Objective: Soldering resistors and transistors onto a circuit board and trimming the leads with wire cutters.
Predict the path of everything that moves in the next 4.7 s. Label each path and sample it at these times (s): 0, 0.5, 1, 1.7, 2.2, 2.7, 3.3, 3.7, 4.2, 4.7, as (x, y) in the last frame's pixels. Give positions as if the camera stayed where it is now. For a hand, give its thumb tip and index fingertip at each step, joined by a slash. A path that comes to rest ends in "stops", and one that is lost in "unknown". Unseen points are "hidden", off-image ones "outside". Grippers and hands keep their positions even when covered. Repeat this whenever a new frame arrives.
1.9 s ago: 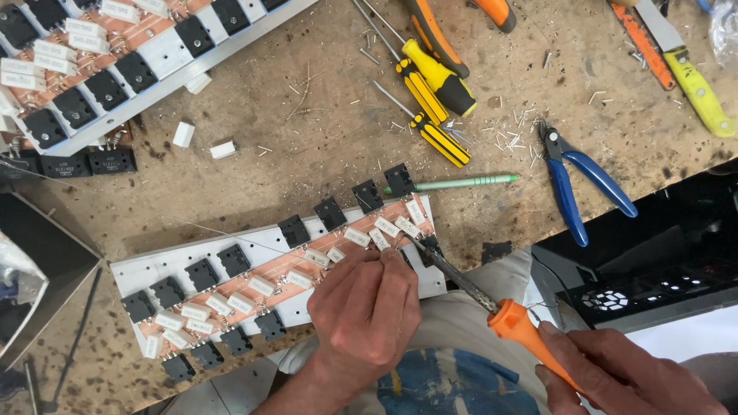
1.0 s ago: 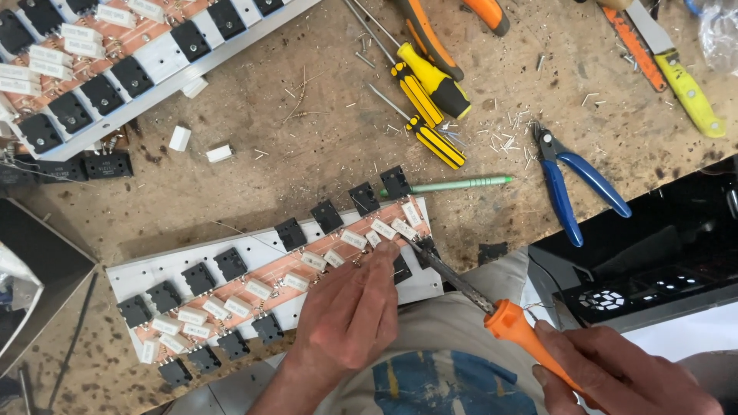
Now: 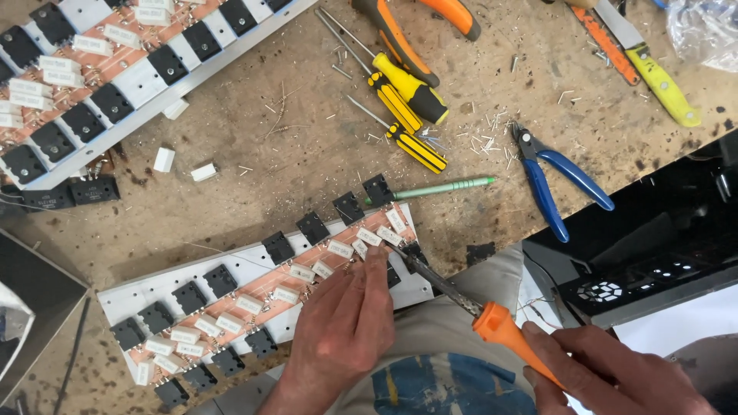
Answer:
orange soldering iron: (495, 324) (511, 332) (674, 260) outside (668, 123) (659, 123) (551, 238) stops
thin solder wire: (228, 254) (228, 254) (228, 254) (228, 254) (228, 254) (228, 254) (241, 290) (253, 324) (273, 383) outside
left hand: (380, 277)/(378, 256) (385, 278)/(378, 261) (383, 282)/(381, 263) (392, 285)/(382, 260) (386, 288)/(382, 262) (379, 286)/(372, 257) (272, 314)/(244, 277) outside/(131, 384) outside outside
right hand: (546, 372)/(522, 317) (553, 371)/(531, 329) (651, 323)/(680, 271) (722, 153)/(710, 127) (646, 132)/(657, 104) (646, 131)/(680, 99) (610, 183)/(642, 154) (333, 346)/(301, 277) (95, 334)/(69, 302) unknown

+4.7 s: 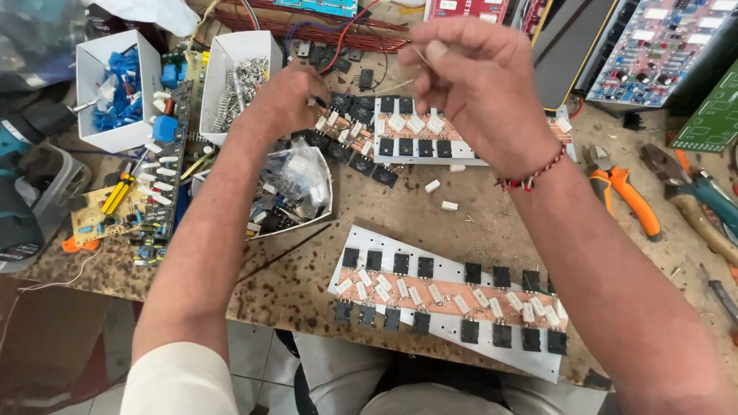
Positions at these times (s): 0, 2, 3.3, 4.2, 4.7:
blue wire cutters: (676, 354) (676, 354) (676, 354) (677, 348) (702, 410)
thin solder wire: (417, 55) (438, 335) hidden hidden hidden
left hand: (314, 118)/(329, 102) (262, 199)/(247, 249) (481, 241)/(496, 238) (509, 199)/(531, 185) (531, 195)/(555, 194)
right hand: (423, 53)/(410, 39) (464, 323)/(448, 313) (618, 347)/(623, 346) (679, 372)/(700, 369) (694, 414)/outside

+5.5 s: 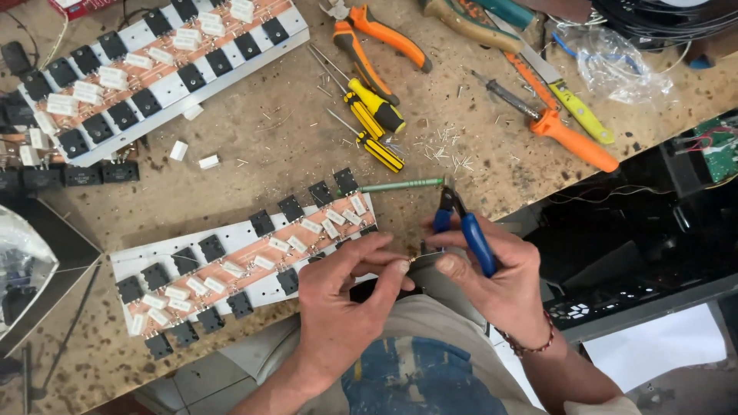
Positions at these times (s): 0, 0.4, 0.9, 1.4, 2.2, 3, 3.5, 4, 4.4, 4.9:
blue wire cutters: (461, 225) (472, 237) (481, 265) (468, 283) (420, 294) (425, 300) stops
small axial resistor: (413, 258) (421, 267) (436, 274) (404, 268) (369, 281) (370, 282) stops
left hand: (402, 264)/(396, 238) (371, 275)/(371, 231) (434, 282)/(439, 263) (400, 275)/(406, 269) (365, 293)/(372, 276) (365, 291)/(373, 275) (366, 296)/(368, 271) (369, 293)/(378, 282) stops
right hand: (436, 263)/(431, 241) (437, 271)/(430, 272) (442, 276)/(440, 271) (457, 304)/(441, 278) (416, 321)/(416, 292) (418, 316)/(425, 303) (421, 310)/(428, 308) (419, 314)/(424, 305) (420, 314)/(422, 309) (418, 316)/(434, 311)

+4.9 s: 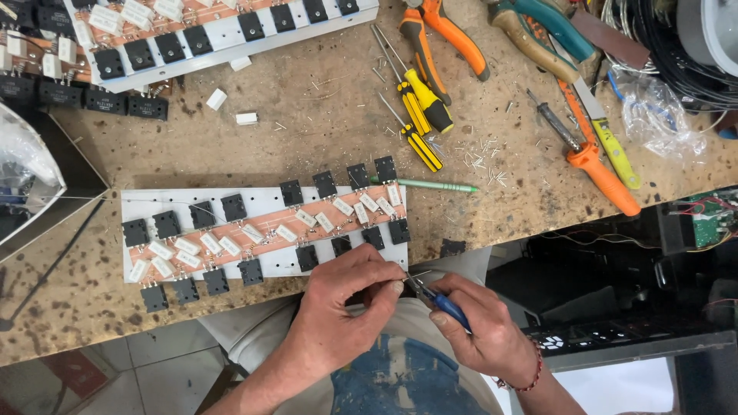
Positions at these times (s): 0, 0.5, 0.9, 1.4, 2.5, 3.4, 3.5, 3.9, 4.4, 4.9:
blue wire cutters: (444, 303) (444, 304) (476, 290) (463, 319) (510, 192) stops
small axial resistor: (406, 278) (406, 279) (406, 280) (429, 323) (395, 269) (413, 271) (407, 269) (370, 291) (361, 273) (354, 233)
left hand: (398, 281)/(406, 279) (398, 283)/(408, 282) (399, 284)/(410, 275) (426, 318)/(434, 314) (387, 276)/(393, 262) (411, 278)/(416, 273) (403, 274)/(409, 262) (360, 297)/(369, 284) (349, 288)/(354, 272) (348, 247)/(349, 226)
right hand: (438, 318)/(448, 316) (437, 317)/(446, 316) (461, 295)/(455, 295) (428, 324)/(422, 312) (484, 207)/(522, 198) (414, 269)/(420, 254) (420, 252)/(423, 233) (415, 196)/(415, 176) (406, 195)/(399, 171) (414, 195)/(419, 188)

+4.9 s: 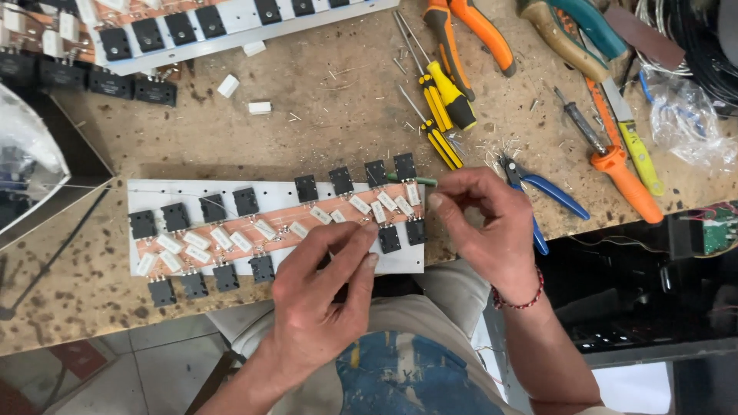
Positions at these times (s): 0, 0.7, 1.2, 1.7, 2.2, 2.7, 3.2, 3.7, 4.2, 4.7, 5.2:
orange soldering iron: (609, 160) (609, 160) (615, 162) (532, 255) (527, 248) stops
small axial resistor: (376, 239) (361, 228) (386, 231) (411, 219) (414, 215) (415, 215) (417, 215) stops
left hand: (369, 252)/(372, 230) (353, 237)/(360, 230) (386, 239)/(376, 216) (409, 216)/(398, 200) (407, 210)/(397, 199) (409, 210)/(398, 201) (407, 207)/(402, 203) (410, 208)/(404, 201) (414, 210)/(408, 202) (414, 209)/(408, 203) (423, 211)/(410, 204)
right hand: (435, 198)/(441, 190) (464, 207)/(454, 204) (624, 183)/(638, 164) (540, 269)/(543, 240) (538, 257)/(539, 238) (540, 255)/(540, 242) stops

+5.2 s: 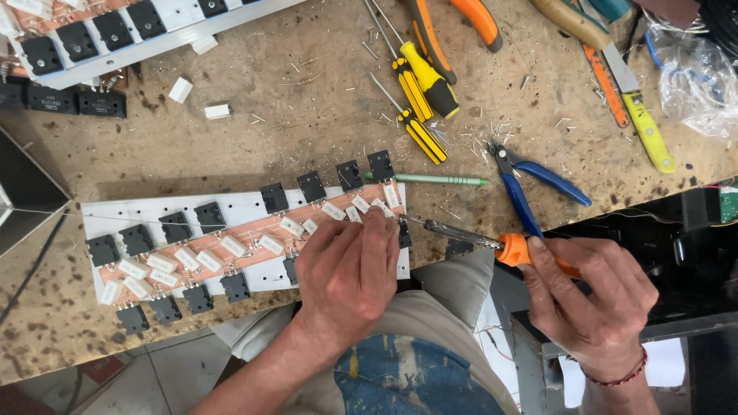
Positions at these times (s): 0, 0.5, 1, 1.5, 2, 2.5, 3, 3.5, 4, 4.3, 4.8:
orange soldering iron: (514, 250) (516, 249) (578, 238) (660, 245) (669, 243) (608, 259) (537, 259) (526, 252) (520, 251) stops
thin solder wire: (148, 222) (148, 222) (185, 195) (223, 200) (222, 202) (179, 199) (428, 190) (439, 207) stops
left hand: (394, 217)/(379, 211) (390, 221)/(375, 214) (386, 205)/(373, 175) (433, 200)/(475, 176) (462, 188)/(466, 178) (346, 208)/(404, 217) (386, 196)/(417, 198) (386, 187)/(431, 192) (395, 208)/(419, 199) (394, 203)/(419, 202) (396, 200)/(422, 198)
right hand: (531, 253)/(529, 243) (534, 254)/(532, 245) (574, 247)/(600, 238) (641, 259)/(688, 247) (652, 253)/(684, 245) (593, 267)/(626, 245) (546, 269)/(555, 253) (540, 259)/(542, 245) (536, 257)/(537, 246) (532, 256)/(536, 245) (529, 253)/(532, 246)

